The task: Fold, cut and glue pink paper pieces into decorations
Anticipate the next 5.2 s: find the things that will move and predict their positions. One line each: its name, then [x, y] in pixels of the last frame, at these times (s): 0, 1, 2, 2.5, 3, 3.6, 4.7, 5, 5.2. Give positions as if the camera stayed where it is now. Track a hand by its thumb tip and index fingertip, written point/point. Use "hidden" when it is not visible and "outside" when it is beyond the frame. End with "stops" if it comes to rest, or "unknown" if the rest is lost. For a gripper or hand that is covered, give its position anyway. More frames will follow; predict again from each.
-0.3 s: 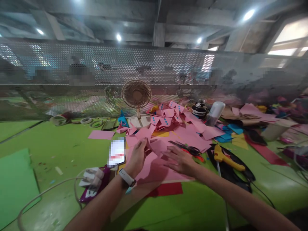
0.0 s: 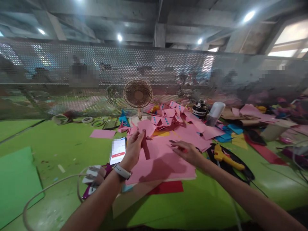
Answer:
folded pink paper piece: [155, 148] [165, 154] [162, 159] [163, 154] [162, 155] [161, 156] [159, 157] [159, 155] [160, 154]
yellow hot glue gun: [225, 157] [225, 157] [225, 157] [225, 157] [222, 155] [230, 148] [168, 157] [173, 156] [171, 162]
left hand: [147, 131]/[146, 136] [166, 159]/[163, 156] [150, 160]/[147, 164] [152, 158]/[148, 163] [151, 168]/[150, 158] [148, 158]/[151, 159] [151, 155]/[152, 161] [152, 155]/[152, 158] [155, 159]/[153, 160]
right hand: [175, 151]/[171, 146] [163, 143]/[160, 143] [195, 150]/[195, 149] [196, 145]/[195, 139] [231, 162]/[226, 155] [229, 152]/[232, 151] [168, 167]/[172, 170] [173, 167]/[176, 171] [171, 172]/[175, 171]

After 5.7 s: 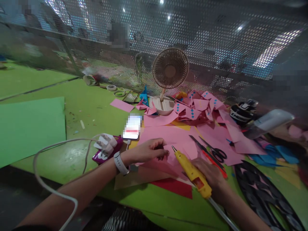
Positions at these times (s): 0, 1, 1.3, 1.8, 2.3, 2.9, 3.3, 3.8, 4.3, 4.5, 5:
folded pink paper piece: [179, 150] [179, 149] [178, 149] [179, 146] [181, 146] [177, 145] [177, 148] [172, 146] [172, 147] stops
yellow hot glue gun: [193, 175] [194, 175] [218, 161] [278, 175] [271, 186] [261, 182] [257, 181] stops
left hand: [172, 153]/[167, 154] [171, 153]/[167, 153] [168, 151]/[165, 151] [167, 146]/[165, 147] [169, 146]/[166, 146] [166, 145]/[163, 146] [163, 147]/[162, 149] [160, 146]/[160, 149] [159, 147]/[160, 150] stops
right hand: [191, 176]/[188, 170] [190, 175]/[188, 169] [207, 160]/[210, 157] [269, 178]/[275, 176] [270, 194]/[270, 182] [263, 183]/[261, 177] [207, 145]/[204, 145] [170, 125]/[168, 124] [170, 126]/[168, 122] [175, 124]/[171, 123] [171, 128]/[172, 128]

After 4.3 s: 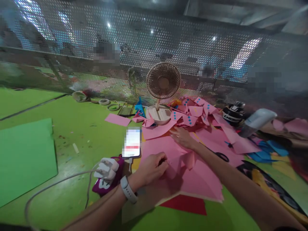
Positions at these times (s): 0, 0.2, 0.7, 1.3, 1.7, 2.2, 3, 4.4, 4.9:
folded pink paper piece: [180, 162] [181, 162] [182, 163] [182, 166] [183, 166] [182, 166] [180, 164] [175, 172] [175, 172]
tiny yellow paper cutout: hidden hidden hidden hidden [170, 137] [169, 138] hidden [170, 149] [167, 152]
left hand: [165, 163]/[167, 166] [166, 164]/[167, 167] [166, 165]/[168, 169] [168, 170]/[166, 172] [168, 170]/[165, 172] [167, 170]/[165, 172] [169, 170]/[166, 172] [163, 147]/[170, 148] [158, 144]/[168, 146]
right hand: [171, 136]/[169, 132] [176, 133]/[171, 132] [173, 138]/[173, 137] [169, 139]/[170, 138] [170, 137]/[171, 138] [169, 139]/[170, 139] [165, 138]/[164, 135] [171, 151]/[171, 150] [171, 150]/[171, 151]

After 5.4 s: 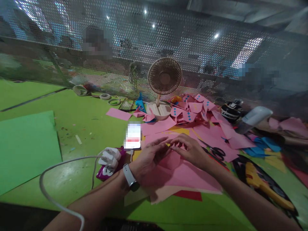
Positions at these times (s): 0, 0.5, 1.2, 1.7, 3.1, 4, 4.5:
folded pink paper piece: [173, 160] [173, 160] [175, 160] [174, 154] [175, 152] [177, 151] [178, 156]
tiny yellow paper cutout: [168, 146] [168, 146] [177, 154] [174, 156] [170, 155] stops
left hand: [166, 145]/[168, 137] [167, 147]/[169, 140] [168, 157]/[168, 153] [170, 160]/[168, 162] [174, 155]/[167, 161] [173, 154]/[166, 160] [173, 154]/[164, 160]
right hand: [172, 148]/[170, 145] [174, 150]/[170, 148] [178, 154]/[177, 157] [175, 157]/[173, 159] [173, 157]/[171, 157] [179, 147]/[177, 144] [173, 146]/[174, 147]

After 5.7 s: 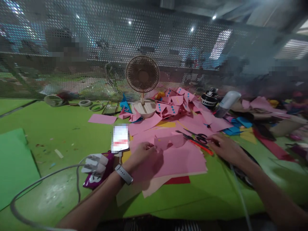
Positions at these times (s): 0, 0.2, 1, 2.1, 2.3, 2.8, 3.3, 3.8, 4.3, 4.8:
folded pink paper piece: [168, 141] [169, 141] [171, 141] [170, 142] [169, 142] [167, 146] stops
yellow hot glue gun: hidden hidden [241, 149] [201, 137] [193, 139] [182, 154] [179, 159] [179, 163] [180, 164] [182, 165]

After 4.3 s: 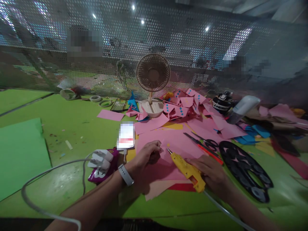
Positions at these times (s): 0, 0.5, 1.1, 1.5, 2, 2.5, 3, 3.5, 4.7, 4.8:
folded pink paper piece: [172, 151] [173, 151] [176, 153] [179, 152] [178, 152] [179, 152] [180, 154] [177, 160] [176, 143] [175, 141]
yellow hot glue gun: [188, 171] [191, 173] [213, 168] [239, 160] [240, 172] [249, 157] stops
left hand: [161, 150]/[157, 149] [161, 151]/[157, 150] [162, 150]/[157, 150] [163, 148]/[158, 150] [163, 147]/[158, 150] [164, 147]/[158, 149] [163, 149]/[159, 152] [164, 153]/[161, 154] [166, 147]/[167, 153] [166, 147]/[168, 153]
right hand: [199, 169]/[187, 161] [199, 169]/[189, 162] [218, 171]/[210, 159] [248, 169]/[245, 154] [246, 181]/[246, 168] [250, 165]/[252, 156] [227, 149]/[223, 147] [172, 147]/[169, 148] [174, 143]/[173, 147] [173, 143]/[173, 148]

